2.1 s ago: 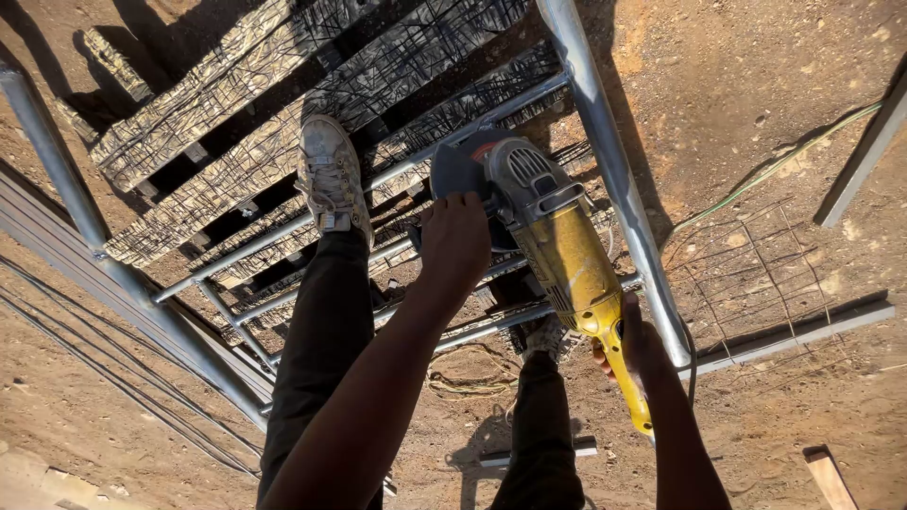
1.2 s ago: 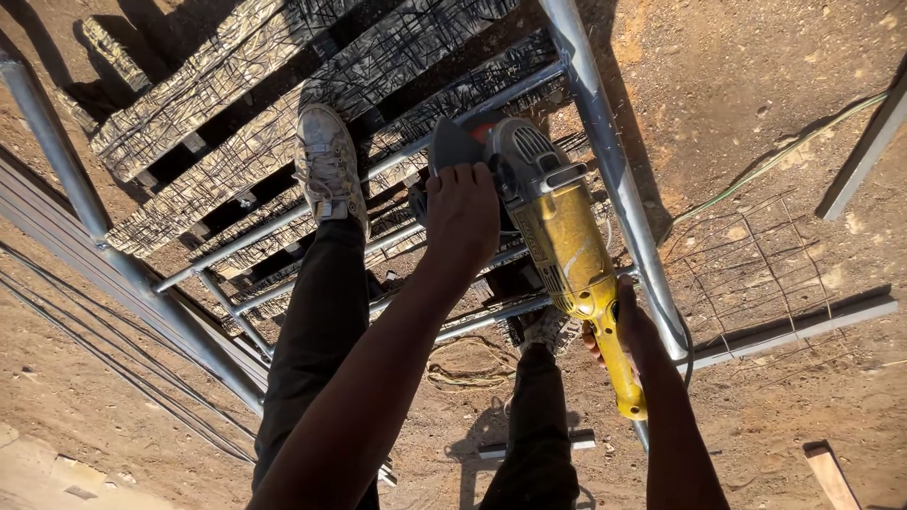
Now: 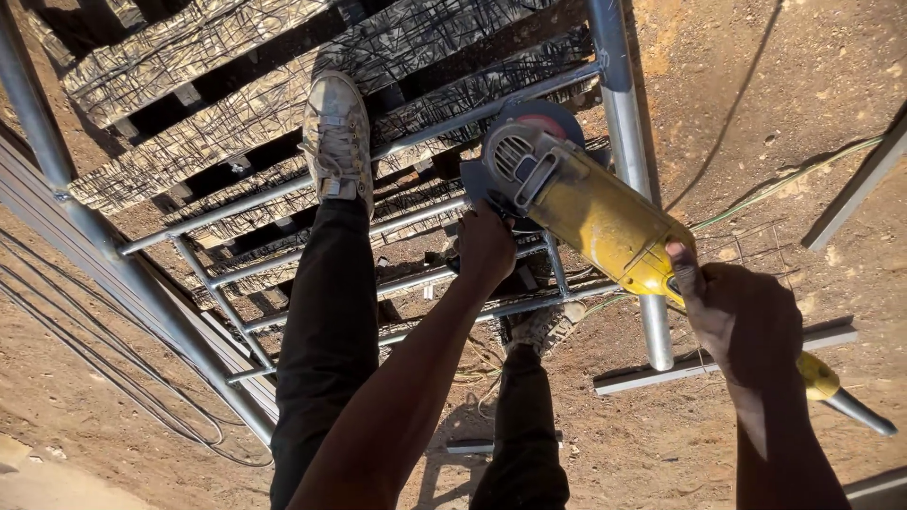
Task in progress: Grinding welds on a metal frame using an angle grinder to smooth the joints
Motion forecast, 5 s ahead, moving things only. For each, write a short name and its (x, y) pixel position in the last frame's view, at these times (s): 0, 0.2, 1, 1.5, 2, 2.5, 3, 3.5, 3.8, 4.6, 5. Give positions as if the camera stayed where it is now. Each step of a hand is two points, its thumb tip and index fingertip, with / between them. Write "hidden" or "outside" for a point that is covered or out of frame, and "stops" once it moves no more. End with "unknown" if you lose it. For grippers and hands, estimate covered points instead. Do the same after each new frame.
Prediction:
yellow angle grinder: (602, 217) (602, 217) (598, 223) (551, 230) (526, 225) (544, 229) (539, 255) (550, 246) (551, 255) (560, 247) (551, 245)
left hand: (511, 222)/(489, 214) (510, 223)/(491, 211) (509, 223)/(490, 208) (470, 207)/(451, 186) (449, 196)/(437, 177) (466, 193)/(458, 171) (462, 213)/(453, 191) (476, 200)/(465, 177) (478, 206)/(470, 181) (488, 202)/(477, 179) (475, 210)/(456, 197)
right hand: (673, 255)/(700, 300) (674, 257)/(706, 306) (682, 262)/(705, 314) (617, 280)/(593, 330) (577, 305)/(578, 298) (582, 298)/(550, 352) (592, 305)/(556, 362) (601, 300)/(564, 350) (599, 305)/(555, 358) (604, 299)/(564, 347) (590, 321)/(590, 334)

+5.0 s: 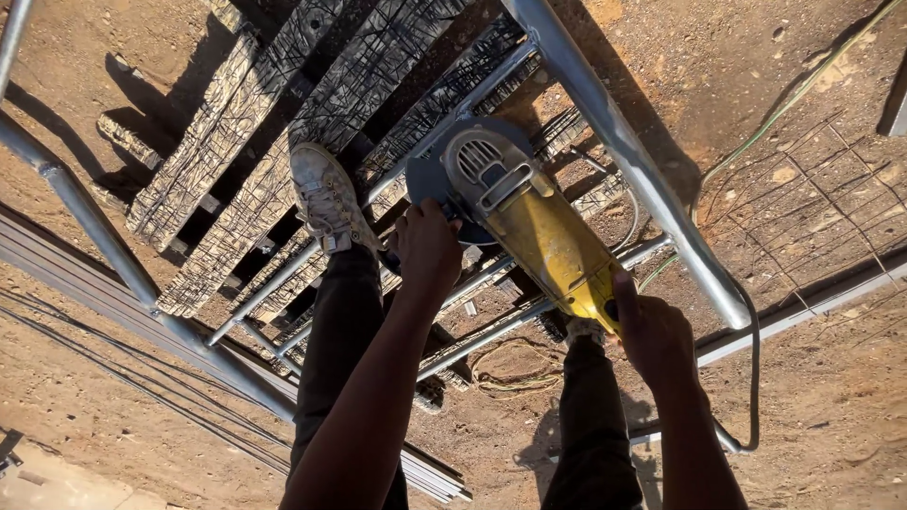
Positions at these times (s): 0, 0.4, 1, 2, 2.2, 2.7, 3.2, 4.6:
left hand: (457, 224)/(436, 217) (464, 220)/(450, 213) (448, 212)/(435, 203) (465, 223)/(454, 210) (454, 213)/(441, 201) (451, 231)/(440, 220) (460, 229)/(447, 221) (452, 219)/(437, 205)
right hand: (603, 300)/(616, 312) (627, 263)/(626, 319) (608, 310)/(621, 270) (620, 285)/(608, 339) (608, 265)/(601, 313) (605, 276)/(610, 306) (614, 276)/(612, 323) (598, 283)/(600, 323)

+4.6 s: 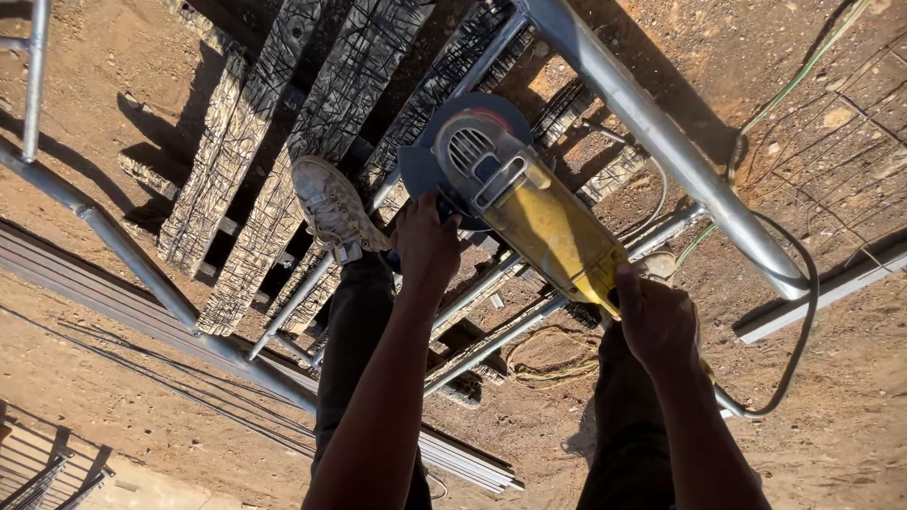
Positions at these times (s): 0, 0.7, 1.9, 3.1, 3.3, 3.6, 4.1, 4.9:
yellow angle grinder: (540, 224) (550, 211) (541, 220) (560, 203) (558, 201) (568, 196) (553, 216) (553, 206)
left hand: (456, 216)/(440, 203) (462, 215)/(449, 194) (456, 208)/(439, 190) (480, 216)/(458, 204) (485, 217)/(461, 203) (486, 210)/(469, 183) (473, 221)/(450, 199) (459, 221)/(451, 196)
right hand: (618, 268)/(626, 310) (628, 247)/(628, 287) (618, 260)/(612, 321) (639, 247)/(684, 270) (655, 259)/(622, 212) (667, 229)/(676, 298) (635, 248)/(633, 301) (652, 231)/(659, 281)

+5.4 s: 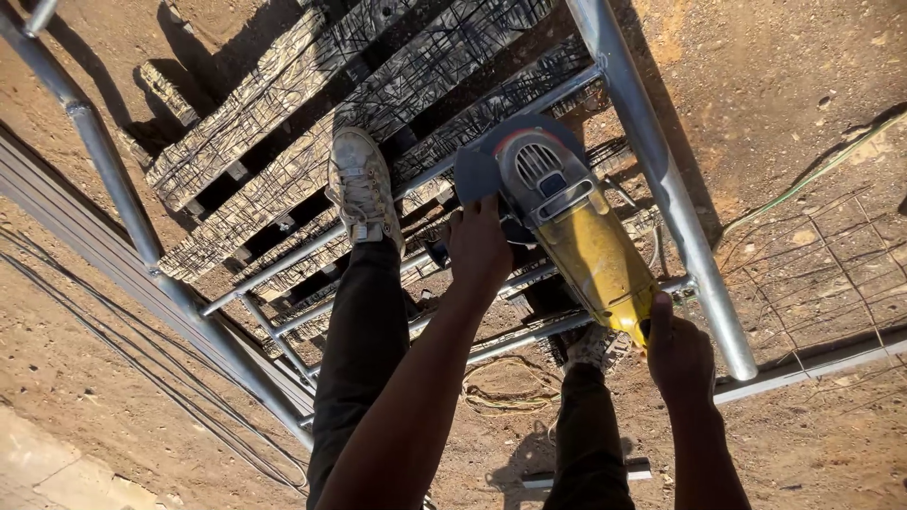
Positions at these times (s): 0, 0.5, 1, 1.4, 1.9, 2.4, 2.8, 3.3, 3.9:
yellow angle grinder: (587, 246) (590, 251) (599, 262) (588, 261) (589, 239) (606, 250) (600, 288) (686, 444) outside
left hand: (494, 238)/(493, 201) (494, 242)/(497, 205) (501, 238)/(512, 206) (492, 237)/(496, 205) (503, 224)/(493, 210) (521, 224)/(514, 208) (509, 253)/(516, 255) (603, 413)/(602, 408) outside
right hand: (661, 294)/(640, 343) (652, 311)/(652, 337) (671, 318)/(631, 379) (660, 316)/(623, 365) (658, 304)/(668, 303) (680, 304)/(644, 358) (677, 343)/(631, 390) outside outside

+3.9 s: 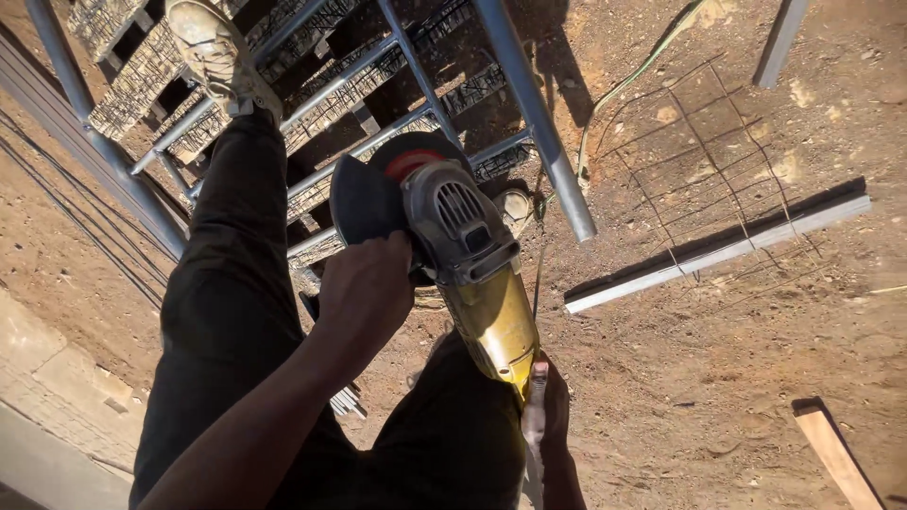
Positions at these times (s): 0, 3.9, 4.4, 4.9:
yellow angle grinder: (483, 295) (246, 467) (290, 446) (265, 482)
left hand: (389, 276)/(395, 263) outside outside/(324, 509) outside

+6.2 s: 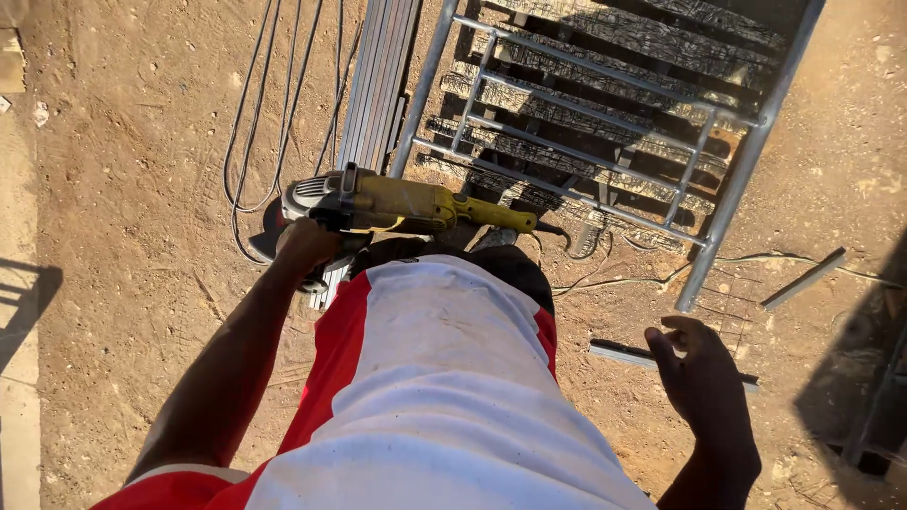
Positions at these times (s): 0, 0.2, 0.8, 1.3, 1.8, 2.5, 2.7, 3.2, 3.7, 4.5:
yellow angle grinder: (401, 203) (447, 178) (523, 171) (495, 155) (484, 108) (478, 108) (481, 102) (480, 110) (485, 107) (491, 100)
left hand: (334, 237)/(321, 235) (383, 214)/(364, 221) (479, 139)/(458, 134) (457, 107)/(460, 102) (456, 74)/(449, 69) (449, 67)/(443, 69) (450, 62)/(446, 55) (452, 58)/(446, 57) (457, 65)/(450, 58) (458, 71)/(456, 64)
right hand: (649, 334)/(661, 325) (633, 283)/(654, 270) (566, 240)/(539, 268) (521, 209)/(487, 234) (508, 143)/(499, 174) (488, 169)/(502, 148) (494, 164)/(507, 148) (475, 186)/(501, 160) (484, 189)/(514, 151) (521, 131)/(491, 161)

